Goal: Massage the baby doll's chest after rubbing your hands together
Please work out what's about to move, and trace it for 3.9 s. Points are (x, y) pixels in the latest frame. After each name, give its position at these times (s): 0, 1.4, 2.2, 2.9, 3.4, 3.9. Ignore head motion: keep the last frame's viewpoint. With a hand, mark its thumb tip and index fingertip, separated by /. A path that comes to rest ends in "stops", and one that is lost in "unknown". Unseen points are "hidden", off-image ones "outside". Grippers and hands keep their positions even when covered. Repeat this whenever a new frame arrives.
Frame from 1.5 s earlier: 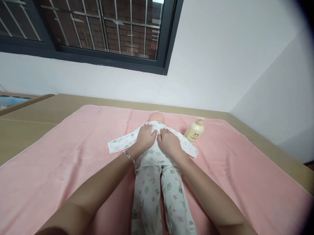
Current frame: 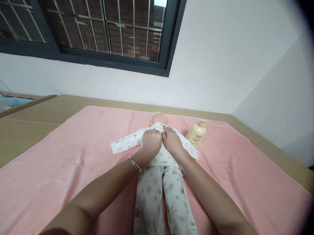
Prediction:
left hand: (158, 135)/(158, 136) (159, 132)/(157, 131) (155, 132)/(154, 124) (155, 131)/(153, 123) (184, 112)/(189, 118) (187, 118)/(195, 125)
right hand: (164, 132)/(164, 126) (165, 133)/(164, 137) (162, 133)/(160, 126) (165, 131)/(162, 124) (207, 119)/(202, 110) (199, 120)/(195, 118)

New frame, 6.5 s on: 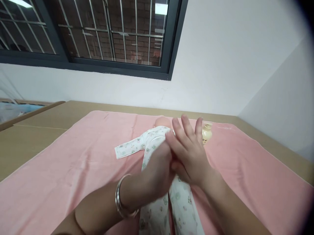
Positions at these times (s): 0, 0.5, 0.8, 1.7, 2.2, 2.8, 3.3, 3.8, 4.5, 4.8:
right hand: (170, 162)/(162, 132) (160, 140)/(154, 133) (164, 138)/(167, 130) (165, 135)/(160, 131) (162, 141)/(162, 132) (168, 136)/(170, 137) (167, 135)/(168, 131) (168, 137)/(170, 139) (168, 136)/(169, 130) (168, 136)/(169, 131)

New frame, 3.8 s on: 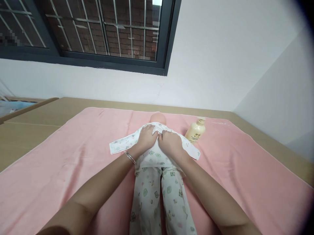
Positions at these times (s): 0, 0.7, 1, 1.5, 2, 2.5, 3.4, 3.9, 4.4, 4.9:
left hand: (157, 131)/(157, 128) (157, 131)/(156, 126) (157, 132)/(157, 131) (155, 133)/(156, 132) (157, 133)/(158, 134) (157, 132)/(156, 128) (158, 133)/(157, 131) (158, 133)/(157, 128) (159, 134)/(158, 134) (156, 131)/(156, 129)
right hand: (161, 133)/(164, 135) (162, 132)/(163, 126) (162, 132)/(163, 127) (162, 133)/(162, 134) (162, 131)/(162, 129) (161, 133)/(162, 133) (162, 132)/(163, 126) (162, 134)/(163, 137) (162, 132)/(163, 126) (160, 134)/(161, 134)

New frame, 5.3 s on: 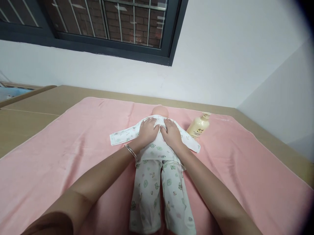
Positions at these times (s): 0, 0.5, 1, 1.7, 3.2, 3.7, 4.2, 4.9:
left hand: (158, 125)/(158, 120) (157, 124)/(157, 119) (156, 122)/(158, 119) (156, 122)/(156, 117) (178, 117)/(188, 121) (151, 99)/(167, 100) (180, 117)/(194, 115) unknown
right hand: (162, 126)/(164, 120) (164, 125)/(164, 118) (162, 127)/(159, 120) (164, 125)/(161, 118) (203, 112)/(197, 102) (150, 144)/(148, 117) (176, 124)/(170, 103) (160, 155)/(167, 113)

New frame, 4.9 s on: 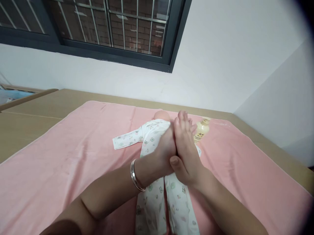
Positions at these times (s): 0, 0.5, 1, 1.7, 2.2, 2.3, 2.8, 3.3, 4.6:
right hand: (171, 157)/(177, 119) (180, 155)/(187, 115) (182, 142)/(184, 113) (166, 129)/(167, 123) (165, 129)/(167, 124) (163, 133)/(166, 126) (163, 129)/(164, 123) (164, 130)/(166, 124) (167, 131)/(165, 132)

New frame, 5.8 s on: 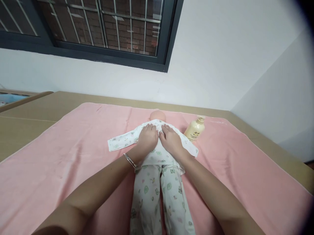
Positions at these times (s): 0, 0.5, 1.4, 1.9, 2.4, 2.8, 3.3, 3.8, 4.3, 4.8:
left hand: (157, 131)/(156, 128) (156, 131)/(156, 125) (158, 132)/(159, 133) (157, 133)/(157, 135) (156, 131)/(158, 126) (156, 133)/(157, 133) (156, 132)/(157, 127) stops
right hand: (161, 132)/(161, 126) (161, 134)/(160, 133) (161, 132)/(162, 125) (161, 132)/(165, 125) (161, 136)/(161, 132) (161, 131)/(163, 125) (161, 135)/(162, 135) (160, 133)/(163, 125) stops

